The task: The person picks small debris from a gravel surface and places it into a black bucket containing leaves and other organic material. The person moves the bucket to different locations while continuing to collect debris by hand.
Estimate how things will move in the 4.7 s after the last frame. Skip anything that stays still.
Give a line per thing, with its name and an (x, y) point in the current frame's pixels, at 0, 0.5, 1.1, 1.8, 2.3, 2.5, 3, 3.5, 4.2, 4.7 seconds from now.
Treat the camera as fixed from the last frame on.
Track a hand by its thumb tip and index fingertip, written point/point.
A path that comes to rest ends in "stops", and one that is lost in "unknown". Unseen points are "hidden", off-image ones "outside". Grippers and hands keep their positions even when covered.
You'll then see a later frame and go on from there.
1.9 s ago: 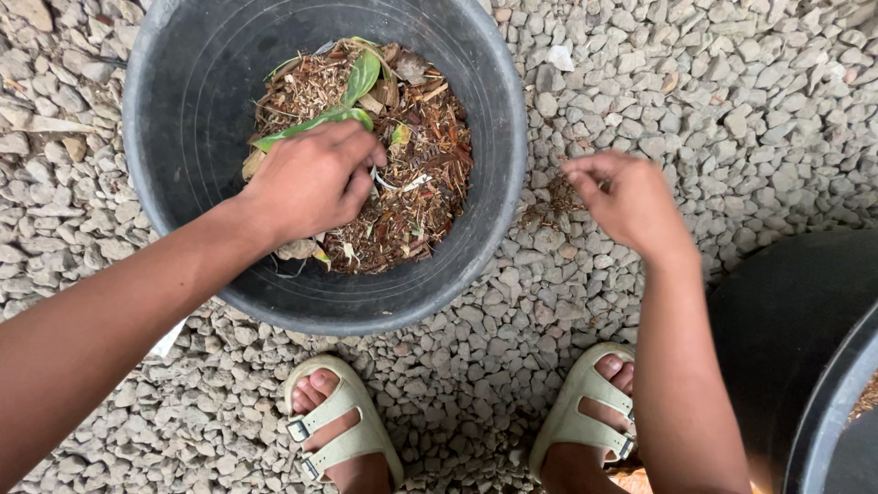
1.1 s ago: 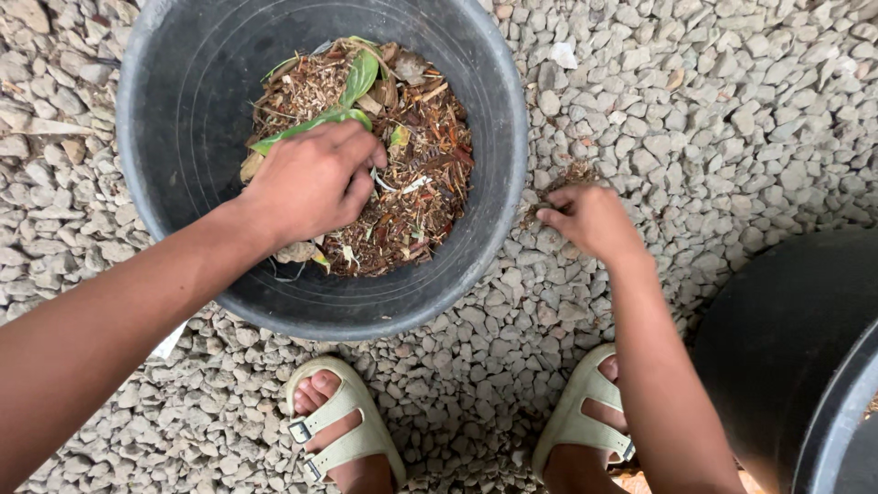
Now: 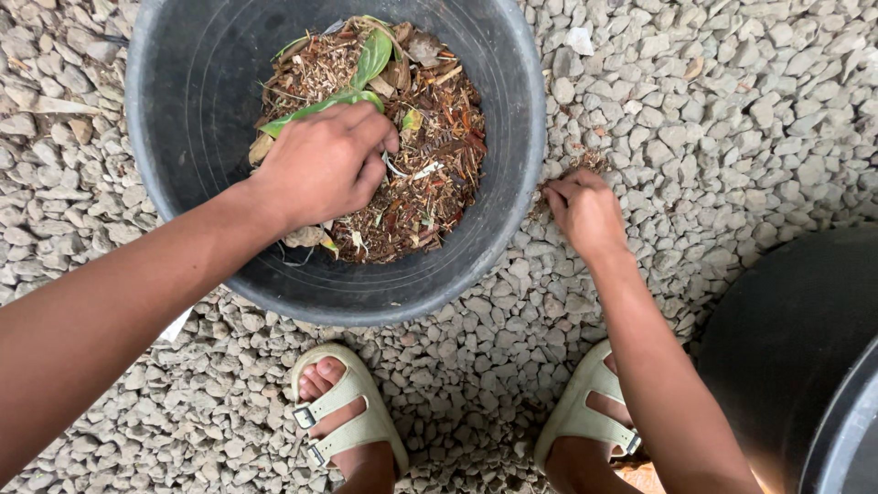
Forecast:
pinch of brown wood chips: (549, 196) (481, 178) hidden hidden hidden hidden hidden hidden hidden hidden
pinch of brown wood chips: hidden hidden hidden hidden hidden hidden hidden hidden (554, 195) (485, 194)
right hand: (551, 195)/(552, 187) (551, 203)/(538, 173) (582, 223)/(583, 203) (582, 230)/(576, 204) (598, 208)/(592, 173) (588, 215)/(583, 192) (596, 190)/(597, 187) (574, 150)/(562, 136) (553, 203)/(553, 198) (548, 208)/(534, 184)

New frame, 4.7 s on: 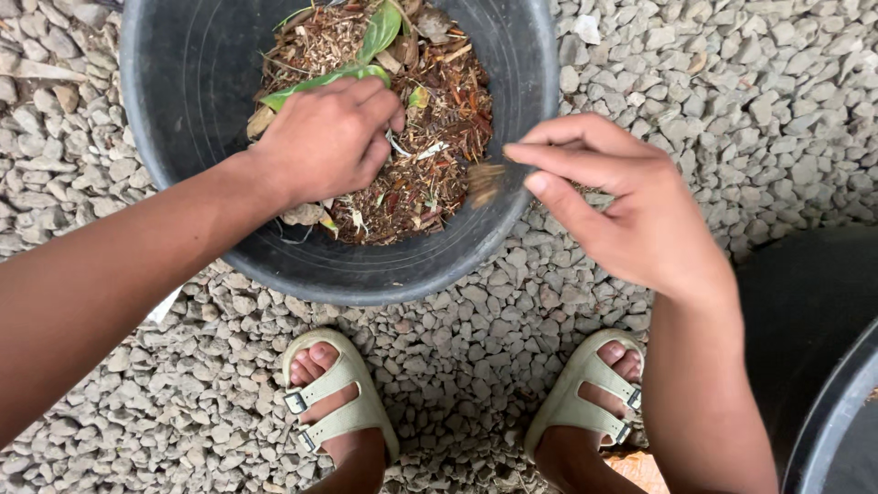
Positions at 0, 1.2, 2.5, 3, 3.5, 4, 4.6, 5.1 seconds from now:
right hand: (548, 197)/(535, 173) (579, 206)/(571, 183) (556, 207)/(555, 198) (541, 233)/(556, 193) (549, 245)/(547, 222) (600, 171)/(607, 152) (602, 160)/(600, 148) (598, 168)/(591, 158)

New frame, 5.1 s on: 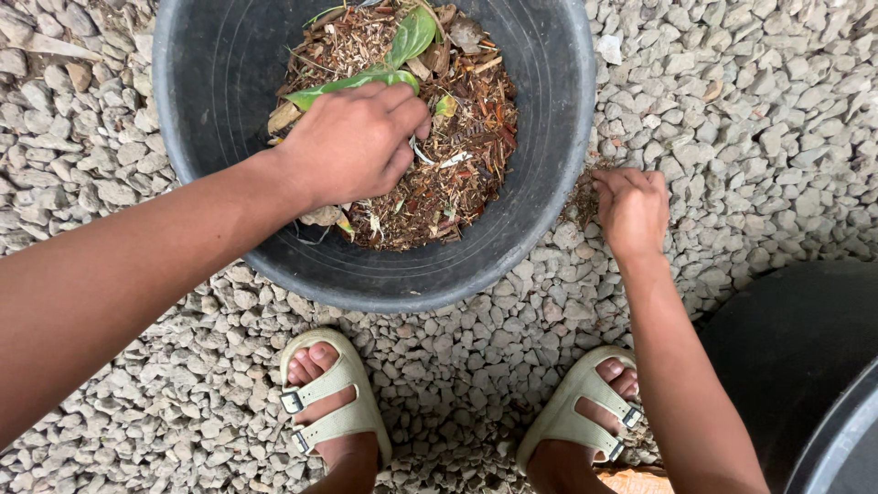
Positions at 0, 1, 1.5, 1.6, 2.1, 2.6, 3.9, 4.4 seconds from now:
left hand: (399, 144)/(409, 130) (576, 353)/(576, 340) (615, 402)/(727, 405) (595, 312)/(707, 284) (431, 187)/(462, 157) (354, 138)/(377, 118) (383, 170)/(402, 149) (380, 165)/(399, 147)
right hand: (602, 184)/(595, 173) (594, 152)/(596, 140) (564, 226)/(568, 202) (561, 225)/(567, 196) (551, 217)/(548, 207) (605, 146)/(602, 139) (633, 181)/(622, 178) (547, 238)/(589, 249)

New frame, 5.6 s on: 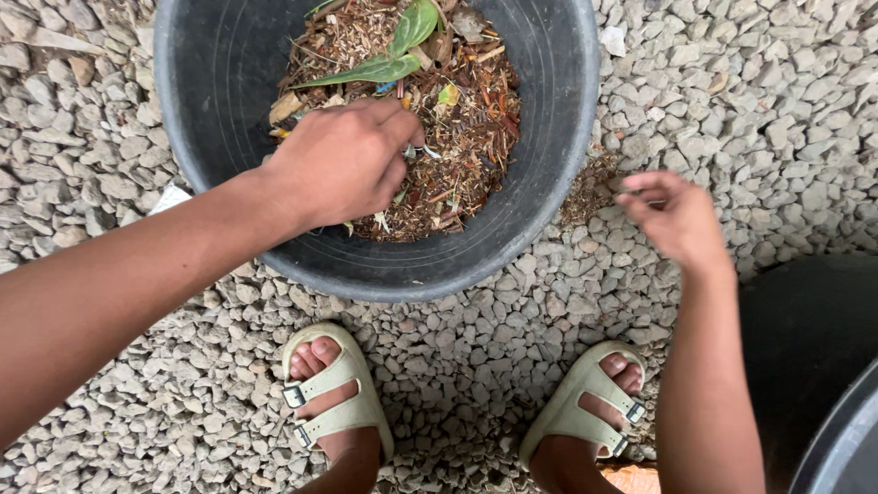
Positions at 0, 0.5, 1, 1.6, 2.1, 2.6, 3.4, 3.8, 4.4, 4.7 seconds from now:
pinch of brown wood chips: hidden hidden (563, 210) (500, 164) hidden hidden hidden hidden hidden hidden
left hand: (387, 157)/(404, 138) (389, 158)/(405, 140) (389, 152)/(404, 135) (386, 143)/(403, 126) (348, 147)/(366, 130) (350, 152)/(364, 141) (337, 159)/(354, 146) stops
right hand: (619, 202)/(623, 183) (570, 231)/(564, 204) (578, 220)/(563, 207) (529, 179)/(521, 163) (611, 168)/(625, 133) (564, 164)/(571, 147) (574, 175)/(577, 149) (640, 205)/(663, 187) (640, 156)/(645, 135) (621, 181)/(621, 156)

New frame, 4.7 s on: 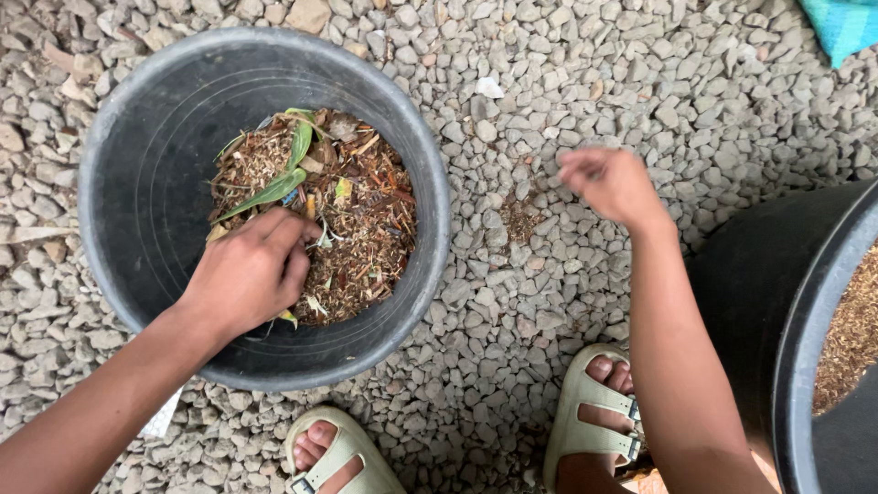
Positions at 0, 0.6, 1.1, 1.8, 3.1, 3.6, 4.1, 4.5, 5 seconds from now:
black plastic bucket: (265, 209) (265, 209) (265, 209) (265, 209) (551, 439) (692, 293) hidden hidden outside
left hand: (298, 250)/(310, 235) (291, 261)/(305, 244) (289, 266)/(302, 249) (291, 275)/(306, 260) (398, 419)/(407, 395) outside outside/(254, 485) outside outside
right hand: (573, 184)/(566, 162) (607, 132)/(603, 117) (564, 199)/(559, 179) (647, 99)/(648, 100) unknown

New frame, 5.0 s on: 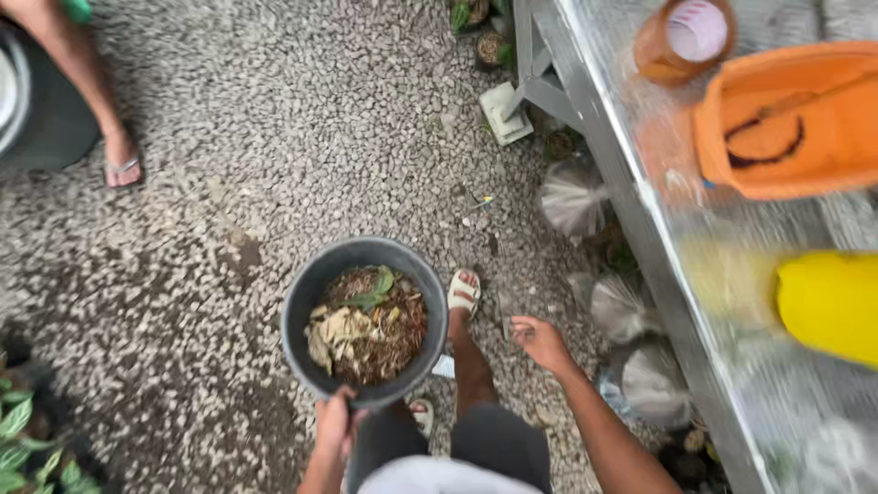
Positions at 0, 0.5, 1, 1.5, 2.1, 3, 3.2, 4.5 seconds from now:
black plastic bucket: (365, 322) (404, 288) (438, 297) (426, 309) (438, 326) (443, 287) (439, 276) (353, 177)
yellow and green wrapper scrap: (487, 200) (487, 200) (487, 200) (494, 193) (505, 203) (432, 298) stops
light blue plastic strip: (473, 209) (473, 209) (473, 209) (486, 202) (495, 212) (416, 261) stops
left hand: (352, 387)/(352, 388) (405, 376)/(397, 371) (419, 393)/(410, 381) (412, 399)/(407, 391) (419, 413)/(399, 403) (438, 360)/(423, 351) (435, 346)/(421, 341) (337, 232)/(336, 230)
right hand: (516, 325)/(514, 315) (505, 213)/(505, 210) (523, 204)/(525, 201) (518, 206)/(514, 197) (520, 209)/(524, 204) (441, 296)/(439, 269) (472, 271)/(471, 262) (467, 160)/(468, 153)

